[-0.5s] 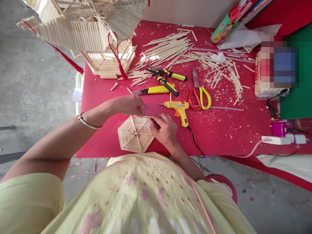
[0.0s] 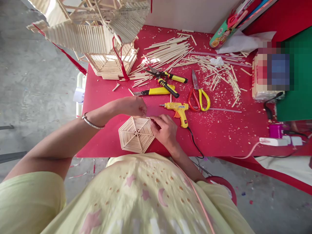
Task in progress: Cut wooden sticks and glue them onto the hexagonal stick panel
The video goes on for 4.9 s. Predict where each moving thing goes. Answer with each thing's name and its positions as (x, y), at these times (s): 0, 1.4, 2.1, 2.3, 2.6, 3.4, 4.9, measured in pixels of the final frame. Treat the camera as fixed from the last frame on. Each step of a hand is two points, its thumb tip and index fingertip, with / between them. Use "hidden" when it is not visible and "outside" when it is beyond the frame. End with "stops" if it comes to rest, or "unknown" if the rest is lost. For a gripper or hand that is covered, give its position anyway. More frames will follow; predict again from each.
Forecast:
red and yellow scissors: (197, 94) (197, 94) (197, 94) (197, 94) (197, 94) (218, 75) (151, 119)
short wooden stick: (145, 118) (144, 119) (144, 118) (145, 118) (147, 117) (143, 92) (135, 104)
left hand: (142, 116)/(142, 118) (141, 117)/(143, 119) (142, 118)/(143, 119) (142, 118)/(144, 119) (145, 117)/(147, 119) (147, 92)/(145, 94) (142, 104)/(141, 106)
right hand: (152, 122)/(150, 118) (151, 122)/(149, 118) (151, 123)/(150, 118) (152, 122)/(149, 118) (150, 124)/(149, 119) (203, 90)/(222, 72) (151, 124)/(146, 113)

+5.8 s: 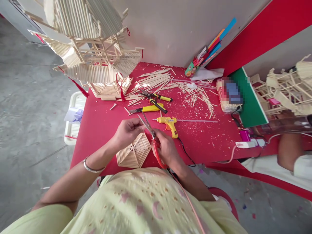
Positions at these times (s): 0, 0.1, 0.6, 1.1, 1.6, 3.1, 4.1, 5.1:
red and yellow scissors: (154, 137) (157, 134) (151, 131) (151, 131) (154, 131) (157, 131) (182, 110) (182, 110)
short wooden stick: (142, 127) (141, 123) (140, 123) (142, 123) (144, 123) (145, 123) (140, 132) (137, 133)
left hand: (149, 127)/(147, 129) (146, 124)/(144, 125) (145, 122)/(144, 120) (146, 122)/(144, 120) (150, 123)/(146, 120) (151, 121)/(147, 119) (139, 132)/(140, 132) (131, 131)/(135, 133)
right hand: (153, 142)/(149, 132) (156, 139)/(152, 133) (151, 137)/(151, 124) (151, 136)/(150, 124) (154, 137)/(151, 127) (157, 134)/(154, 127) (148, 135)/(143, 131) (146, 135)/(144, 134)

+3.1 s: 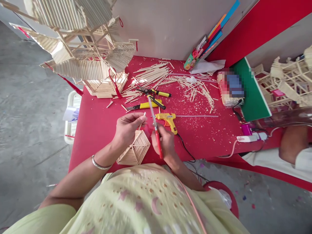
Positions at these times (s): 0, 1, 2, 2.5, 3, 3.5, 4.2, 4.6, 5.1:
red and yellow scissors: (156, 127) (182, 105) stops
short wooden stick: (142, 120) (138, 130) stops
left hand: (148, 118)/(144, 115) (137, 129)/(138, 129) (129, 128)/(133, 130) stops
right hand: (155, 131)/(152, 124) (146, 132)/(142, 128) stops

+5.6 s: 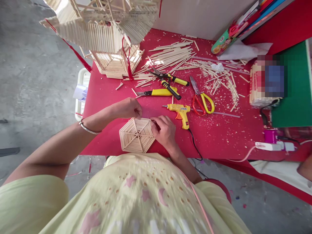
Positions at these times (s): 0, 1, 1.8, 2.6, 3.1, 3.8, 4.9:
red and yellow scissors: (201, 98) (201, 98) (201, 98) (199, 96) (216, 87) (159, 126) (169, 121)
short wooden stick: (143, 118) (144, 119) (138, 119) (139, 118) (139, 112) (136, 117) hidden
left hand: (137, 116)/(139, 119) (140, 117)/(143, 120) (134, 118)/(136, 120) (142, 119)/(141, 123) (141, 112)/(142, 115) (142, 117)/(145, 120) (161, 108)/(159, 113)
right hand: (153, 123)/(150, 119) (151, 123)/(149, 121) (147, 125)/(143, 118) (199, 101)/(207, 91) (204, 95)/(221, 82) (153, 135)/(157, 118) (166, 125)/(167, 115)

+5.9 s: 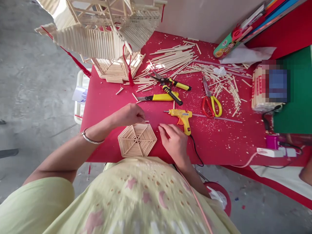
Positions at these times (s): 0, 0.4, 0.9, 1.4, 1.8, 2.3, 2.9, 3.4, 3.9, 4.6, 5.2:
short wooden stick: (144, 122) (144, 123) (144, 122) (141, 123) (141, 123) (142, 122) (142, 123) (144, 123) (144, 123) (144, 122) (139, 114)
left hand: (144, 121)/(144, 123) (142, 122)/(143, 123) (141, 121)/(143, 124) (135, 120)/(138, 123) (135, 120)/(139, 123) (138, 120)/(141, 123) (138, 120)/(141, 123) (138, 121)/(139, 123) (136, 121)/(137, 123) (138, 121)/(138, 123) (134, 115)/(134, 117)
right hand: (162, 128)/(159, 125) (156, 131)/(152, 128) (145, 123)/(145, 122) (147, 123)/(147, 124) (148, 122)/(147, 124) (148, 122)/(148, 125) (150, 124)/(146, 125) (156, 132)/(153, 131) (154, 132)/(153, 133) (185, 129)/(187, 122) (174, 129)/(173, 128)

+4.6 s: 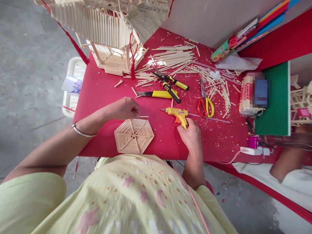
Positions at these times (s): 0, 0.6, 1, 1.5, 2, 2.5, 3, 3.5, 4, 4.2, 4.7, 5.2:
yellow hot glue gun: (178, 116) (176, 114) (152, 111) (150, 110) (151, 112) (152, 112) (153, 112) (151, 112) (152, 112) (155, 113) (162, 115) (164, 113)
short wooden stick: (143, 117) (138, 108) (133, 110) stops
left hand: (137, 116)/(136, 118) (134, 109)/(132, 111) (130, 110)/(131, 112) (130, 110)/(130, 113) (131, 111)/(129, 114) stops
right hand: (181, 127)/(183, 120) (173, 125)/(171, 124) (157, 118)/(157, 113) (155, 117)/(156, 113) (155, 118)/(156, 113) (155, 119)/(157, 114) (156, 120)/(158, 115) (155, 119)/(156, 115) (156, 119)/(156, 116) (158, 120)/(159, 116) (165, 122)/(166, 118) (167, 121)/(169, 115)

